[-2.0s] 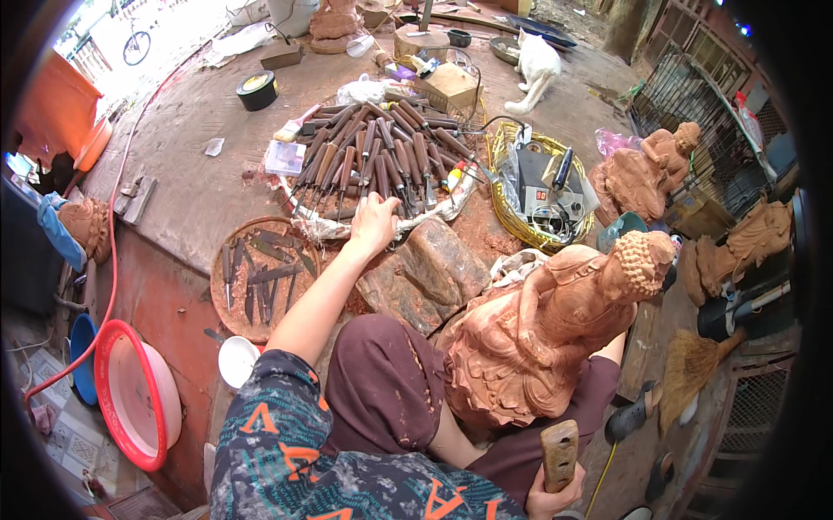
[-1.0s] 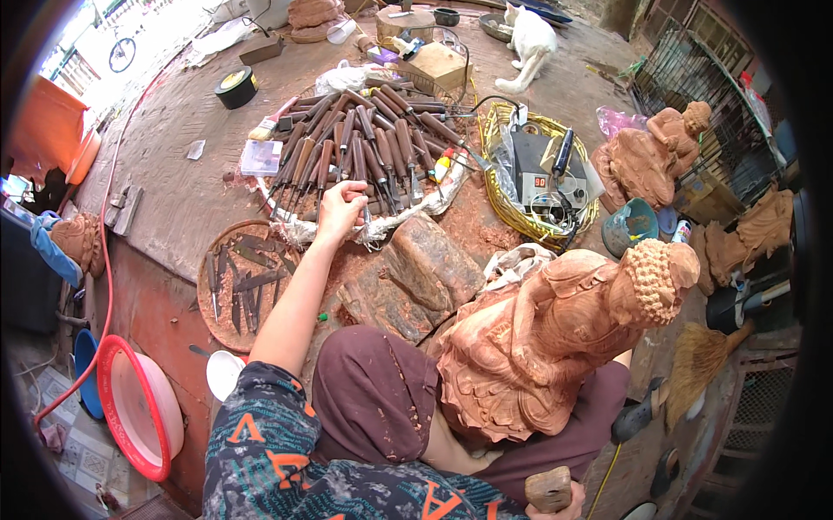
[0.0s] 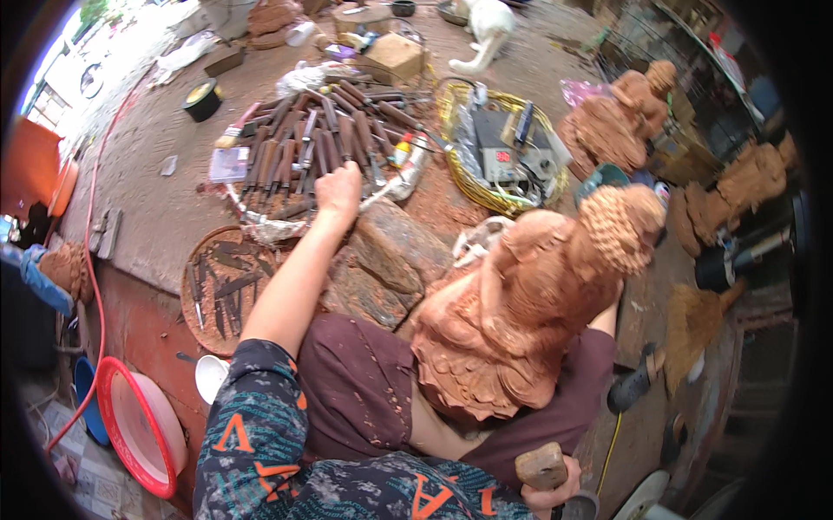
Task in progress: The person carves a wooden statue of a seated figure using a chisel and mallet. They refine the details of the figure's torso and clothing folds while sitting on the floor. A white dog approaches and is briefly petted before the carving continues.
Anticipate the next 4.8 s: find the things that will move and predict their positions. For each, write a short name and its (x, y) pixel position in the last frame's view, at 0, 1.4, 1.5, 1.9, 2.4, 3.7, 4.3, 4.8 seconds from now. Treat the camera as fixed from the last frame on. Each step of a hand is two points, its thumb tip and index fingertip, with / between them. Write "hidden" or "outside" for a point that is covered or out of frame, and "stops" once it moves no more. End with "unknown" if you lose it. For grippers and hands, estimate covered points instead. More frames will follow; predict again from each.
wooden-handled carving chisel: (348, 151) (351, 219) (378, 224) (600, 340) (594, 329) (594, 330) (590, 326) (591, 323)
flat yellowish mallet with holes: (541, 468) (581, 429) (611, 422) (658, 412) (655, 405) (654, 421) (645, 413) (646, 414)
left hand: (353, 175)/(352, 175) (367, 223)/(375, 185) (379, 194)/(410, 156) (657, 383)/(660, 369) (643, 367)/(650, 356) (645, 362)/(648, 357) (639, 358)/(643, 352) (642, 349)/(647, 344)
right hand: (536, 468)/(564, 458) (539, 456)/(564, 440) (560, 449)/(579, 432) (624, 418)/(644, 399) (634, 407)/(658, 378) (628, 409)/(662, 390) (610, 409)/(638, 394) (608, 412)/(639, 395)

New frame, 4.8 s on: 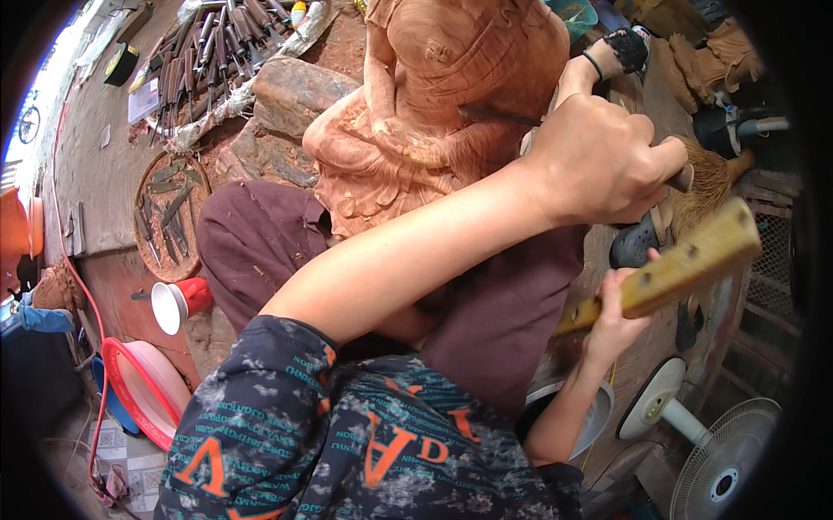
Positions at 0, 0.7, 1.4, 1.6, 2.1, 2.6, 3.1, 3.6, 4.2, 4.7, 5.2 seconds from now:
wooden-handled carving chisel: (557, 134) (546, 147) (541, 159) (540, 159) (542, 154) (563, 137) (567, 136) (553, 137) (549, 129) (559, 142) (556, 140)
flat yellowish mallet with holes: (661, 279) (664, 301) (637, 287) (649, 301) (669, 306) (665, 270) (679, 282) (664, 286) (651, 256) (655, 282) (658, 291)
left hand: (642, 174)/(647, 163) (648, 209)/(637, 190) (615, 230)/(628, 207) (612, 233)/(625, 207) (621, 214)/(629, 192) (677, 210)/(686, 176) (676, 179)/(670, 159) (655, 173)/(652, 162) (656, 167)/(652, 157) (662, 188)/(649, 178) (654, 194)/(646, 176)
right hand: (611, 272)/(648, 252) (606, 282)/(650, 262) (588, 285)/(628, 268) (591, 285)/(627, 271) (610, 281)/(642, 270) (615, 271)/(641, 255) (637, 272)/(676, 249) (625, 273)/(667, 252) (606, 277)/(647, 252) (614, 282)/(659, 260) (608, 286)/(653, 270)

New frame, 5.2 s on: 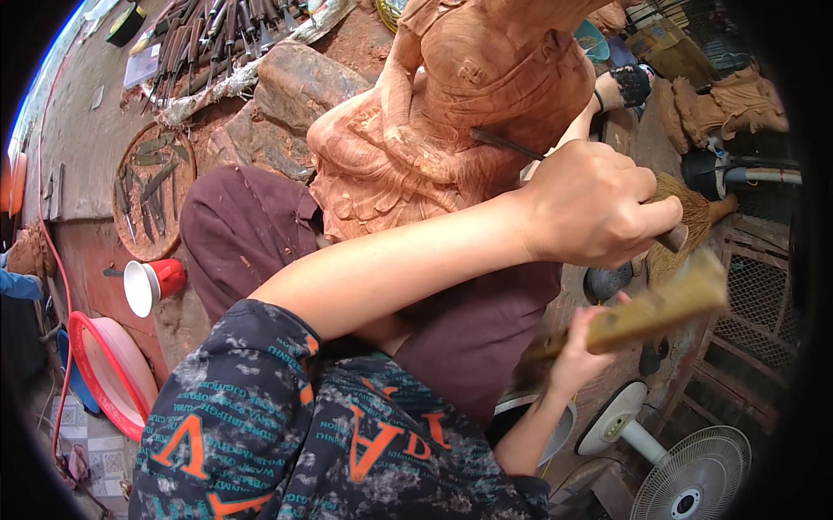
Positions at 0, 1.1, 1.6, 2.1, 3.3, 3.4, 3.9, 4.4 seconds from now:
wooden-handled carving chisel: (560, 170) (562, 197) (563, 181) (557, 177) (553, 187) (547, 182) (543, 191) (546, 189)
flat yellowish mallet with holes: (631, 320) (638, 316) (642, 330) (641, 330) (637, 345) (627, 321) (638, 347) (631, 335)
left hand: (644, 233)/(639, 216) (648, 251)/(640, 227) (653, 251)/(654, 226) (644, 243)/(643, 221) (628, 261)/(656, 238) (630, 255)/(655, 232) (628, 262)/(648, 245) (624, 256)/(643, 240)
right hand: (585, 310)/(628, 300) (593, 305)/(619, 294) (606, 311)/(645, 296) (588, 311)/(628, 297) (587, 320)/(630, 307) (584, 317)/(622, 303) (595, 322)/(640, 317) (578, 309)/(615, 304)

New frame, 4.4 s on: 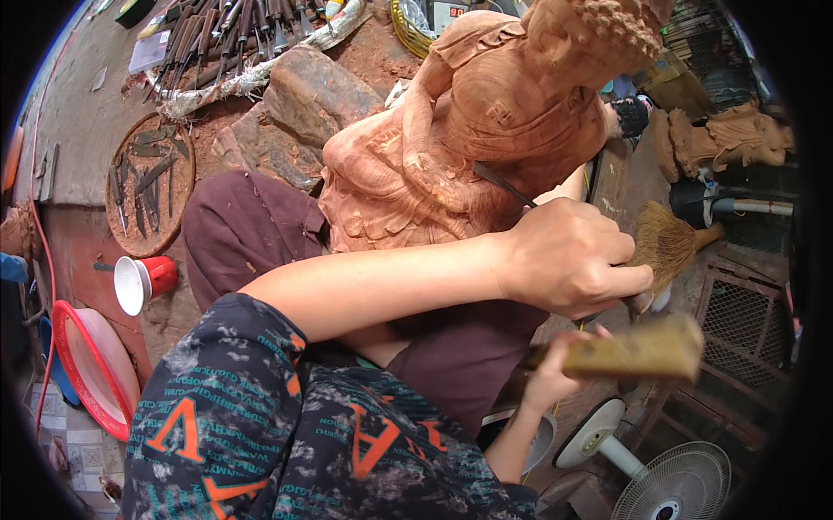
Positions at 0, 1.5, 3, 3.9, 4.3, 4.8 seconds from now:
wooden-handled carving chisel: (547, 221) (525, 233) (509, 234) (501, 236) (493, 237) (486, 233)
flat yellowish mallet with holes: (614, 356) (594, 339) (609, 379) (606, 396) (581, 412) (574, 411)
left hand: (614, 286)/(633, 273) (576, 311)/(611, 294) (560, 325)/(568, 303) (550, 331)/(542, 315) (542, 341)/(529, 310) (527, 332)/(510, 311)
right hand: (565, 330)/(600, 327) (548, 332)/(571, 328) (556, 342)/(584, 330) (544, 351)/(591, 354) (533, 363)/(568, 351) (529, 354)/(559, 350)

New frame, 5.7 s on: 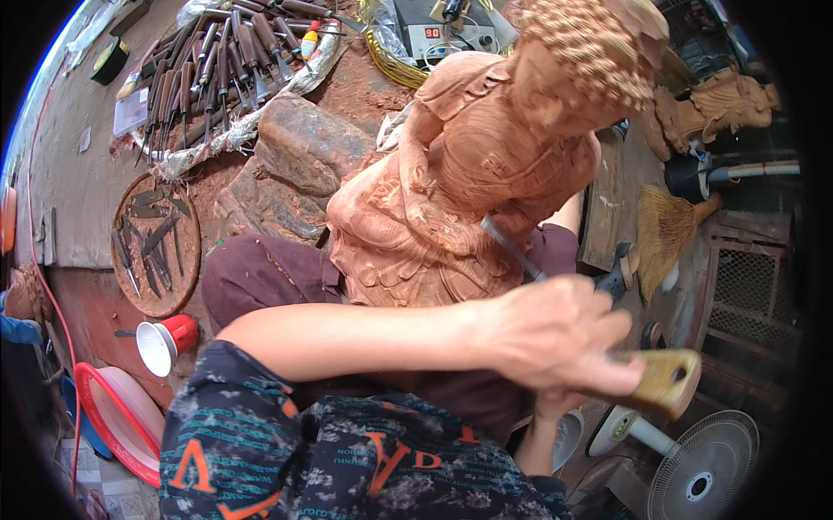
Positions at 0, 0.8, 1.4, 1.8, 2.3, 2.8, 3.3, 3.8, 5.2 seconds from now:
wooden-handled carving chisel: (547, 286) (556, 239) (554, 236) (557, 233) (548, 230) (557, 240) (559, 237) (551, 233) (547, 236)
flat yellowish mallet with holes: (631, 377) (648, 355) (632, 351) (631, 351) (628, 337) (632, 347) (630, 337) (628, 336) (636, 355)
left hand: (602, 369)/(622, 359) (641, 282)/(653, 270) (647, 268)/(656, 259) (648, 260)/(651, 255) (638, 259)/(640, 251) (633, 288)/(654, 271) (632, 282)/(653, 267) (625, 275)/(640, 263) (619, 292)/(643, 275)
right hand: (563, 354)/(598, 346) (609, 343)/(632, 325) (594, 334)/(621, 322) (596, 335)/(620, 324) (577, 334)/(606, 319) (590, 341)/(611, 325) (581, 339)/(609, 328) (571, 339)/(600, 325) (588, 347)/(611, 333)

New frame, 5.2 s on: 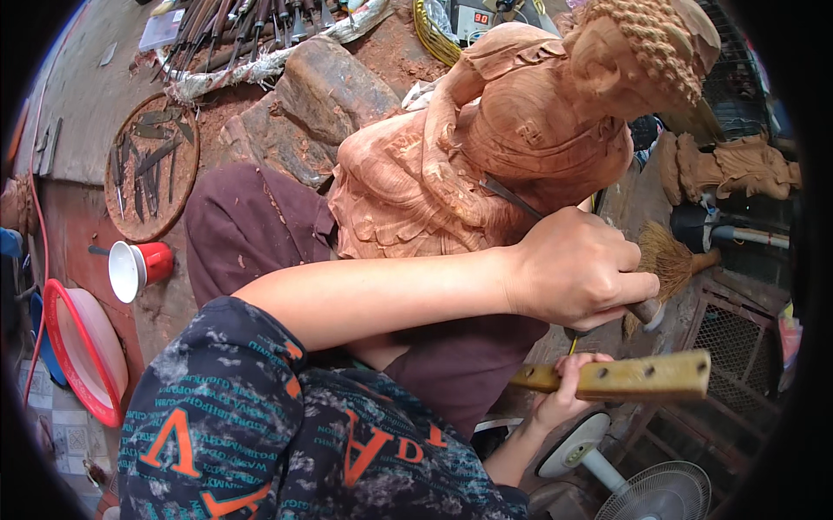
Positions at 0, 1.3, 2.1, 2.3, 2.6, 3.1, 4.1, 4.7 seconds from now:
wooden-handled carving chisel: (556, 230) (541, 240) (524, 247) (523, 244) (513, 232) (536, 273) (522, 246) (524, 247)
flat yellowish mallet with holes: (616, 378) (608, 383) (595, 401) (600, 399) (590, 397) (607, 343) (582, 368) (595, 396)
left hand: (618, 303)/(647, 289) (601, 321)/(628, 303) (570, 349)/(592, 326) (566, 348)/(590, 326) (555, 328)/(583, 308) (573, 363)/(603, 358) (578, 335)/(605, 314) (571, 342)/(600, 320)
right hand: (569, 360)/(594, 351) (553, 358)/(580, 350) (547, 358)/(577, 354) (550, 363)/(577, 358) (533, 356)/(562, 350) (513, 350)/(556, 345) (529, 351)/(553, 348) (541, 362)/(567, 356)

